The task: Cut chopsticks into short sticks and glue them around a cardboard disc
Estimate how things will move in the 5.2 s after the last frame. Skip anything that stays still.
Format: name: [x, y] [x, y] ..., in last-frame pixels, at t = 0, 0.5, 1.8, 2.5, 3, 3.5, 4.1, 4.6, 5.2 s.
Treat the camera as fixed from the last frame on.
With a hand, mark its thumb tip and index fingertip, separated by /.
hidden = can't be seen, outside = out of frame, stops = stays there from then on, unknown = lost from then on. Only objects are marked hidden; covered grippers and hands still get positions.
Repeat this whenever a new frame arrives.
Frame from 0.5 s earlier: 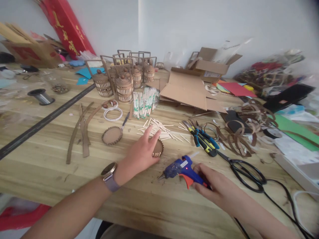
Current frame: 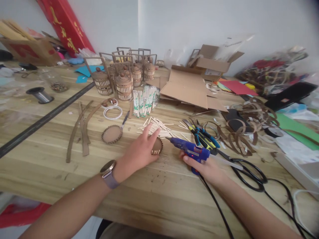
blue hot glue gun: [193, 150] [188, 160] [186, 161] [185, 160] [185, 160] [185, 160] [189, 165] [182, 170] [182, 170]
right hand: [182, 157]/[181, 157] [180, 166]/[182, 167] [179, 165]/[182, 167] [179, 165]/[182, 166] [178, 165]/[182, 166] [179, 165]/[182, 166] [191, 167]/[187, 175] [184, 152]/[191, 157] [179, 138]/[176, 140]

